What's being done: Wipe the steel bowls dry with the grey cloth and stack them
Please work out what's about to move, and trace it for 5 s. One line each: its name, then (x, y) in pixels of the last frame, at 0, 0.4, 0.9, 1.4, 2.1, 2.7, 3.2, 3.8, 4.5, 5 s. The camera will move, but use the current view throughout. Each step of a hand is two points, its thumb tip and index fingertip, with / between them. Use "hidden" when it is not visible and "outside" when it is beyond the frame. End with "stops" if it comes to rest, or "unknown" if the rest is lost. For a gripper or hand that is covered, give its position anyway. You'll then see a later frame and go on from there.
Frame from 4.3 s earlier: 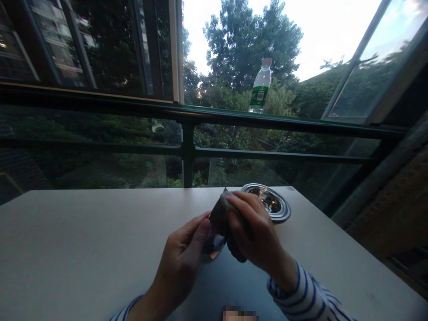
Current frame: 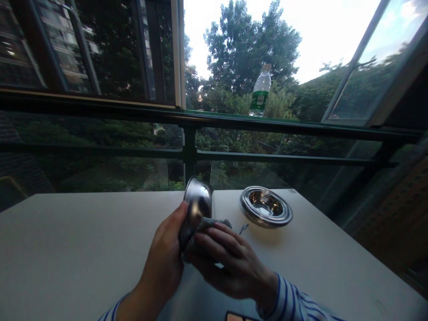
steel bowl: (197, 210) (203, 204) (214, 226) (218, 232) (225, 235) (211, 227) (208, 206) (212, 221) (212, 219) (217, 239)
grey cloth: (207, 227) (203, 225) (229, 224) (235, 228) (239, 230) (225, 240) (208, 238) (223, 232) (220, 232) (226, 231)
left hand: (190, 204)/(202, 209) (195, 215)/(202, 213) (208, 220)/(217, 222) (214, 223)/(223, 223) (220, 230)/(230, 227) (209, 221)/(214, 214) (202, 214)/(212, 215) (207, 221)/(219, 221) (212, 226)/(217, 240) (216, 229)/(222, 246)
right hand: (201, 266)/(190, 262) (212, 253)/(198, 243) (232, 217)/(224, 200) (235, 218)/(225, 204) (240, 210)/(230, 198) (229, 221)/(225, 197) (214, 255)/(204, 239) (224, 231)/(218, 205) (226, 235)/(218, 208) (230, 225)/(225, 199)

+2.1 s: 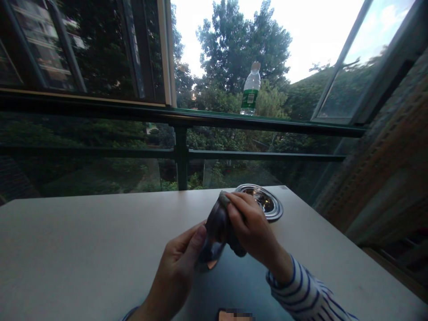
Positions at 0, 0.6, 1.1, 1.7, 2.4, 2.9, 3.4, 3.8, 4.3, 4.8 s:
steel bowl: (215, 234) (201, 227) (198, 206) (203, 221) (203, 219) (208, 238) (205, 229) (201, 205) (208, 201) (205, 239)
grey cloth: (230, 228) (215, 239) (198, 238) (214, 231) (211, 231) (217, 229) (220, 233) (196, 228) (199, 223) (216, 227)
left hand: (210, 229)/(220, 225) (199, 221)/(205, 213) (191, 214)/(203, 214) (197, 220)/(210, 220) (202, 226)/(208, 239) (206, 229)/(212, 245) (201, 225)/(210, 235) (189, 213)/(200, 220) (199, 223)/(205, 236) (202, 226)/(204, 243)
right hand: (231, 208)/(221, 196) (219, 220)/(216, 196) (204, 254)/(193, 239) (215, 229)/(209, 204) (216, 234)/(209, 207) (220, 223)/(216, 198) (223, 224)/(217, 199) (200, 267)/(190, 235) (211, 250)/(202, 220) (217, 235)/(208, 210)

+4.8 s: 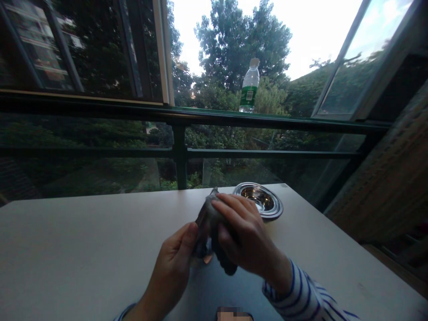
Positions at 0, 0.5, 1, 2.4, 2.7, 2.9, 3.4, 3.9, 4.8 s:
steel bowl: (203, 239) (210, 233) (208, 233) (191, 228) (185, 224) (200, 233) (174, 215) (183, 216) (169, 251)
grey cloth: (215, 226) (227, 230) (232, 226) (229, 217) (230, 219) (229, 209) (214, 222) (190, 230) (172, 258)
left hand: (200, 226)/(203, 243) (202, 226)/(207, 247) (194, 222)/(204, 240) (170, 208)/(181, 205) (162, 204)/(174, 197) (167, 205)/(178, 197) (140, 196)/(154, 182) (156, 201)/(172, 194) (140, 232)/(162, 223)
right hand: (216, 235)/(206, 210) (227, 216)/(216, 199) (232, 205)/(222, 193) (231, 213)/(221, 191) (231, 214)/(222, 189) (234, 210)/(224, 187) (220, 231)/(222, 200) (194, 270)/(173, 260) (198, 271)/(175, 256)

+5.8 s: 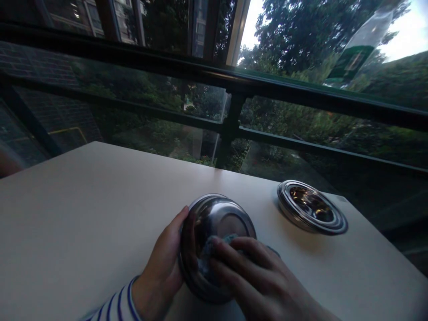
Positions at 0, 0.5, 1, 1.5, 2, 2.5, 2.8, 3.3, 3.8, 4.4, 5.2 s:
steel bowl: (215, 237) (213, 254) (213, 254) (213, 256) (218, 255) (220, 259) (216, 252) (219, 251) (216, 249) (218, 251) (213, 241)
grey cloth: (213, 248) (216, 232) (213, 244) (216, 243) (220, 244) (218, 232) (217, 225) hidden hidden hidden (238, 200)
left hand: (197, 211)/(215, 213) (200, 214)/(217, 217) (203, 217)/(219, 218) (200, 218)/(214, 223) (204, 218)/(220, 221) (207, 218)/(219, 215) (203, 215)/(215, 213) (201, 213)/(212, 214) (198, 211)/(208, 209) (197, 210)/(206, 207) (192, 210)/(204, 205)
right hand: (230, 276)/(213, 259) (226, 268)/(212, 245) (225, 270)/(210, 254) (236, 264)/(216, 253) (232, 274)/(215, 258) (236, 246)/(222, 224) (235, 257)/(218, 236) (235, 245)/(223, 221) (238, 247)/(221, 227) (248, 231)/(234, 212) (252, 225)/(235, 206)

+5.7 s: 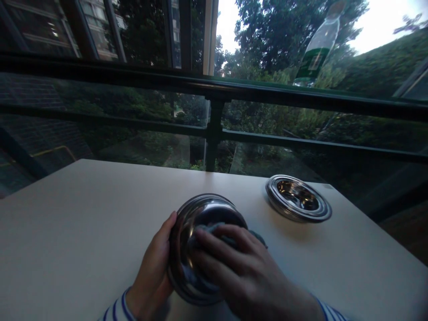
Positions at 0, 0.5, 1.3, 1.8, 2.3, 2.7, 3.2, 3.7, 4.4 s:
steel bowl: (204, 244) (209, 253) (191, 224) (193, 224) (197, 229) (193, 232) (190, 231) (191, 226) (182, 224)
grey cloth: (214, 230) (210, 211) (211, 246) (208, 242) (206, 237) (199, 240) (199, 241) (200, 242) (202, 231)
left hand: (186, 216)/(201, 212) (188, 218)/(198, 214) (164, 210)/(180, 204) (161, 210)/(176, 205) (163, 211)/(179, 206) (165, 214)/(181, 209) (166, 214)/(181, 210) (157, 210)/(174, 204) (153, 209)/(167, 202)
right hand: (219, 255)/(201, 240) (213, 255)/(199, 235) (189, 289)/(175, 280) (198, 288)/(180, 277) (211, 272)/(191, 260) (212, 267)/(194, 250) (211, 268)/(195, 248) (205, 274)/(186, 258) (212, 262)/(196, 246)

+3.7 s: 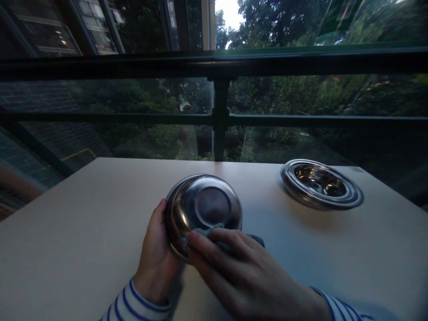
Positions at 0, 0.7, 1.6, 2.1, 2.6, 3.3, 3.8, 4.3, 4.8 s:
steel bowl: (203, 216) (193, 214) (193, 217) (196, 214) (197, 221) (200, 221) (201, 224) (203, 227) (208, 233)
grey cloth: (211, 232) (213, 221) (218, 212) (215, 222) (215, 225) (224, 212) (234, 196) (231, 202) (232, 195)
left hand: (168, 201)/(184, 195) (164, 201)/(176, 193) (165, 203)/(177, 197) (166, 201)/(176, 193) (168, 203)/(179, 196) (172, 204)/(183, 196) (173, 204)/(181, 197) (177, 205)/(186, 198) (181, 205)/(192, 200)
right hand: (218, 264)/(198, 247) (225, 252)/(207, 236) (225, 242)/(211, 226) (234, 242)/(218, 228) (236, 241)/(219, 226) (242, 234)/(226, 218) (246, 223)/(229, 205) (245, 223)/(228, 207) (248, 216)/(230, 199)

